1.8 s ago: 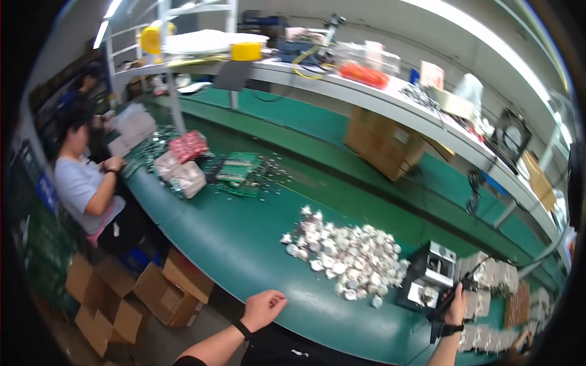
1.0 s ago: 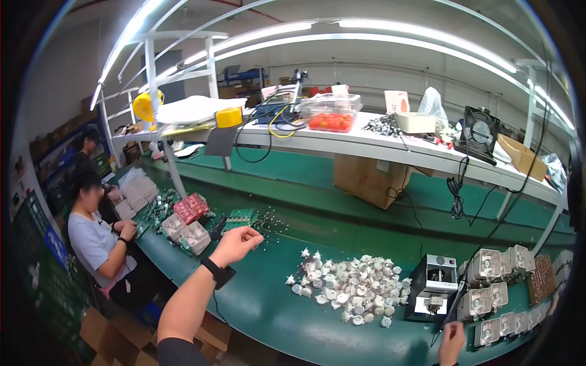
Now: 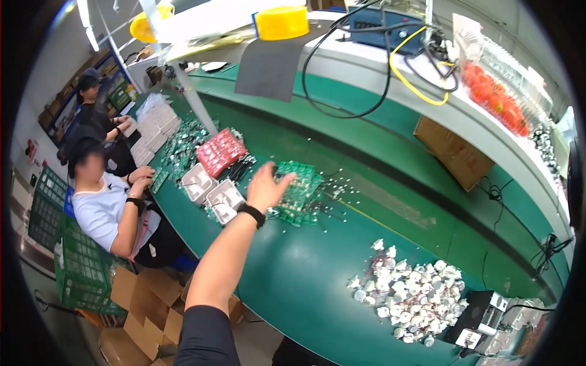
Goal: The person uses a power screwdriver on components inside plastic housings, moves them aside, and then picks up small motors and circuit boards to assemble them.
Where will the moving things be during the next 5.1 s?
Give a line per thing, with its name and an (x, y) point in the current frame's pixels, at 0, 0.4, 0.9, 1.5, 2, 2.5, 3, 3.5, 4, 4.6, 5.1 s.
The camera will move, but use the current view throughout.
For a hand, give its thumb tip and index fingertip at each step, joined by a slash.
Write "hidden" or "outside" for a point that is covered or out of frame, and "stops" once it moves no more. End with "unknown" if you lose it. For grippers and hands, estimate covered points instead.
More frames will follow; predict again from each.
black slotted holder block: (262, 187) (262, 187) (274, 177) (353, 267) (353, 330) (353, 330) (353, 330) (353, 330) (370, 354) (372, 363) (372, 362)
stack of green circuit board panels: (298, 196) (315, 212) (342, 238) (342, 238) (342, 238) (356, 254) (361, 261) stops
green circuit board panel with wires: (297, 185) (315, 203) (343, 229) (343, 229) (343, 229) (363, 249) (379, 258) (410, 354) (411, 355) (398, 358) (400, 353)
left hand: (292, 176)/(274, 164) (330, 204)/(312, 180) (280, 193)/(262, 168) (334, 283)/(360, 251) (340, 237)/(317, 206) (365, 255)/(341, 212) (367, 269)/(362, 221) outside/(383, 355) outside/(374, 362) outside unknown
right hand: outside outside outside (412, 365)/outside (413, 364)/outside (415, 364)/outside (415, 364)/outside (426, 351)/(429, 341) (425, 355)/(431, 347) (410, 360)/(416, 353) (414, 351)/(419, 343)

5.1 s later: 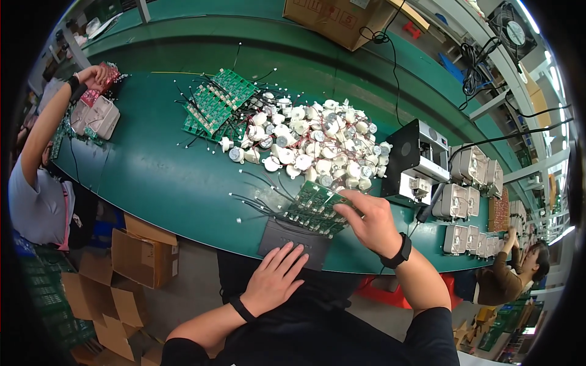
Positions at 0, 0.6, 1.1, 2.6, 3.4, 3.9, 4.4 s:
black slotted holder block: (294, 243) (295, 243) (350, 234) (313, 228) (308, 238) stops
green circuit board panel with wires: (318, 210) (310, 219) hidden (330, 248) (325, 217) (315, 211) (313, 208)
right hand: (340, 207)/(341, 193) (315, 233)/(323, 224) (289, 220)/(290, 197) (343, 238)/(353, 205) (335, 212)/(344, 200) (322, 213)/(328, 199) (321, 218)/(326, 202)

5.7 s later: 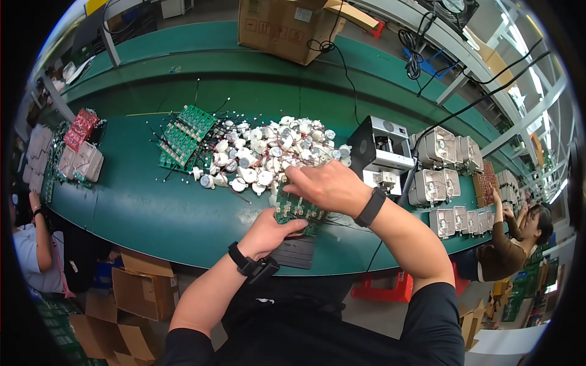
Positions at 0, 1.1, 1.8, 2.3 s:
green circuit board panel with wires: (299, 206) (284, 218) (247, 253) (225, 267)
left hand: (305, 225)/(307, 214) (291, 212)/(295, 203) (195, 241)/(247, 204) (180, 249)/(224, 224)
right hand: (290, 189)/(296, 174) (286, 160)/(275, 142) (228, 241)/(231, 233) (201, 271)/(188, 248)

